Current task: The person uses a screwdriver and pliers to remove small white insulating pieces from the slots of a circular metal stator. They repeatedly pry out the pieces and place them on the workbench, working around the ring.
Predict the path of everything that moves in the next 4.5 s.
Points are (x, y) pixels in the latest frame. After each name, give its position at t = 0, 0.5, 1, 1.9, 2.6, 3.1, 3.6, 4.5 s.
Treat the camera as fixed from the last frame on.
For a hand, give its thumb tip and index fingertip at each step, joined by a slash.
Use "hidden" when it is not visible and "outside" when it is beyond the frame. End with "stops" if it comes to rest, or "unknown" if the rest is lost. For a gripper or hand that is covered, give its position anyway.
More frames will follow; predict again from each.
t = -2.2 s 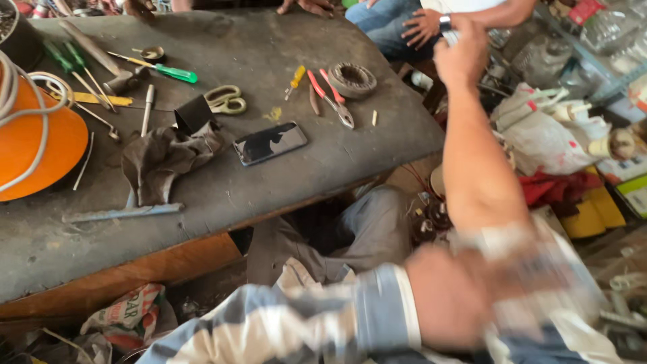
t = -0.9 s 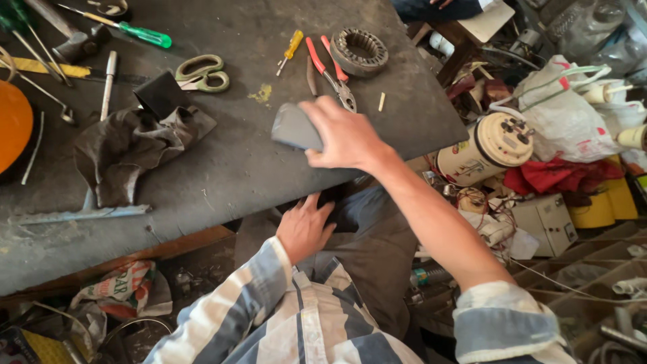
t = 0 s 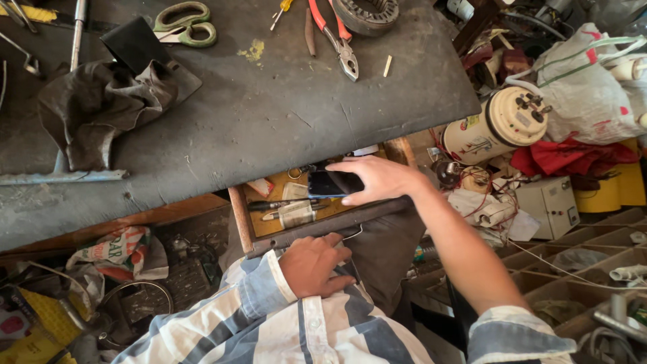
circular metal stator: (365, 9) (365, 9) (365, 9) (365, 9) (364, 3) (234, 14) (228, 20) (222, 26)
small yellow screwdriver: (283, 8) (283, 8) (283, 8) (283, 8) (283, 8) (290, 17) (296, 24) (292, 8)
left hand: (348, 284)/(345, 257) (327, 199)/(333, 181) (338, 22)/(334, 16) outside outside outside outside outside
right hand: (347, 204)/(329, 167) (350, 190)/(342, 161) (267, 166)/(284, 102) (277, 169)/(261, 124) (338, 40)/outside (272, 60)/outside (284, 20)/(284, 1) (286, 8)/outside

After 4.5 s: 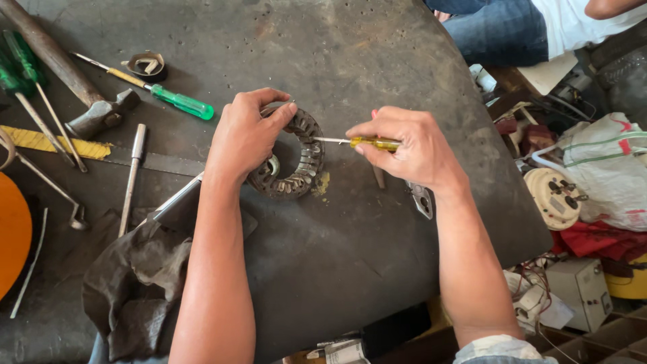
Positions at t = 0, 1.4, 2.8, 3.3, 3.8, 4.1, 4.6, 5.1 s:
circular metal stator: (284, 154) (287, 151) (289, 152) (290, 151) (297, 138) stops
small yellow screwdriver: (364, 143) (360, 148) (328, 150) (380, 108) (379, 121) (373, 149) (368, 151) (360, 153)
small white insulating piece: hidden hidden (309, 152) (364, 111) stops
left hand: (291, 105)/(282, 99) (296, 105)/(286, 94) (300, 106)/(287, 94) (300, 106)/(287, 94) (300, 94)/(291, 80) (297, 93)/(289, 83) stops
right hand: (360, 146)/(352, 132) (349, 152)/(345, 145) (323, 153)/(327, 143) (370, 119)/(371, 97) (376, 128)/(366, 107) (371, 157)/(363, 145) (363, 159)/(355, 147) (353, 164)/(343, 150)

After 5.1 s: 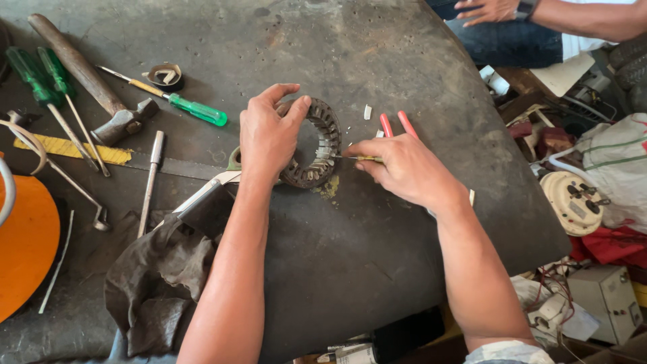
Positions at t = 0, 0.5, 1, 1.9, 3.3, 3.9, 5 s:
left hand: (304, 99)/(293, 88) (306, 99)/(293, 86) (302, 99)/(290, 87) (301, 100)/(288, 88) (306, 100)/(294, 86) (305, 100)/(297, 86) (318, 109)/(307, 85)
right hand: (359, 168)/(349, 155) (368, 172)/(348, 156) (365, 168)/(345, 153) (363, 169)/(344, 154) (358, 172)/(349, 156) (360, 174)/(349, 156) (393, 149)/(401, 110)

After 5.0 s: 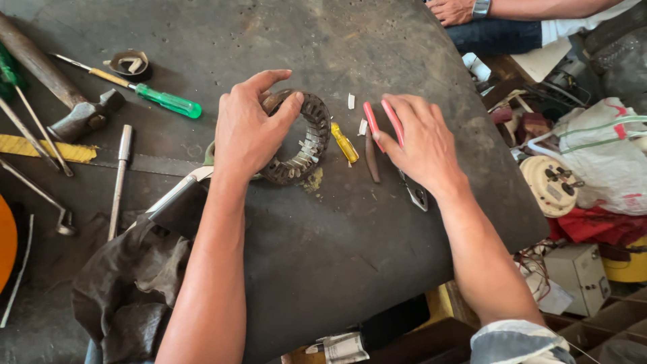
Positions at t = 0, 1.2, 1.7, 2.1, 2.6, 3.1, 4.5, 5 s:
red-handled pliers: (400, 160) (400, 144) (449, 107) (373, 126) (376, 124) (376, 126) (434, 99) (367, 146)
left hand: (297, 98)/(285, 73) (313, 106)/(308, 76) (307, 106)/(308, 73) (299, 96)/(298, 69) (316, 105)/(311, 74) (325, 113)/(321, 76) (301, 91)/(290, 68) (303, 93)/(291, 70)
right hand: (376, 139)/(384, 98) (415, 168)/(417, 124) (436, 96)/(444, 75) (398, 148)/(397, 140) (389, 172)/(392, 143) (390, 160)/(400, 144) (429, 159)/(423, 152) (415, 167)/(388, 146)

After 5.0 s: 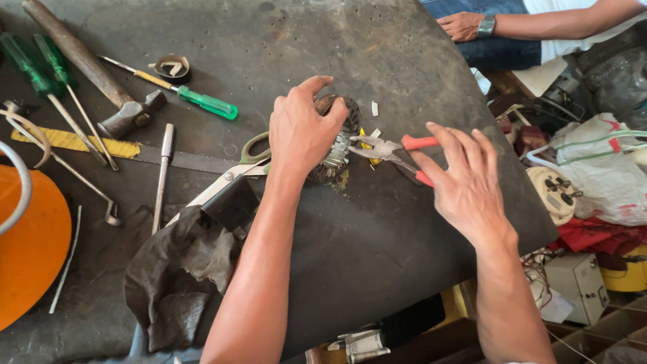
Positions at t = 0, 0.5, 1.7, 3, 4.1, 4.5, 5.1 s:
small yellow screwdriver: (368, 148) (368, 148) (368, 148) (368, 148) (368, 148) (376, 148) (432, 139)
red-handled pliers: (396, 155) (393, 164) (435, 134) (445, 145) stops
small white insulating piece: hidden (343, 151) (407, 106) stops
left hand: (339, 103)/(326, 81) (342, 104)/(329, 81) (343, 102)/(329, 87) (344, 97)/(330, 88) (341, 96)/(328, 88) (343, 104)/(330, 90) (338, 104)/(324, 95)
right hand: (440, 175)/(415, 155) (422, 185)/(415, 170) (438, 161)/(445, 135) (350, 162)/(355, 157) (348, 168)/(349, 161) (378, 151)/(376, 134) (434, 133)/(431, 123)

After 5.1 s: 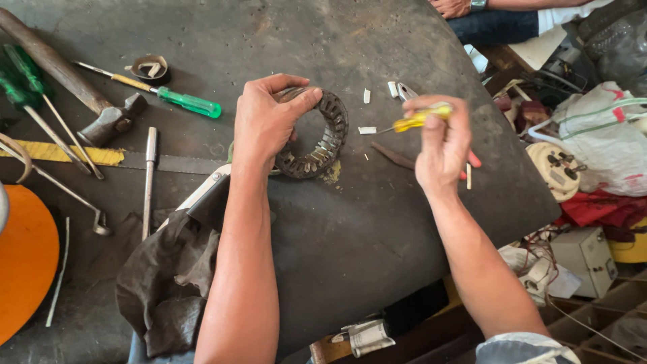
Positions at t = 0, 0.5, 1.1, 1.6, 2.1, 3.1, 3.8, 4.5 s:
small yellow screwdriver: (412, 121) (368, 153) (363, 163) (374, 153) (345, 151) (365, 155) (360, 169) (360, 170)
left hand: (321, 93)/(307, 85) (321, 91)/(307, 85) (323, 93)/(309, 86) (321, 93)/(307, 88) (335, 92)/(320, 80) (326, 86)/(313, 82) stops
right hand: (422, 116)/(419, 105) (369, 162)/(374, 144) (363, 172)/(368, 155) (385, 162)/(387, 142) (349, 157)/(348, 144) (369, 156)/(374, 135) (349, 171)/(358, 163) (360, 168)/(375, 156)

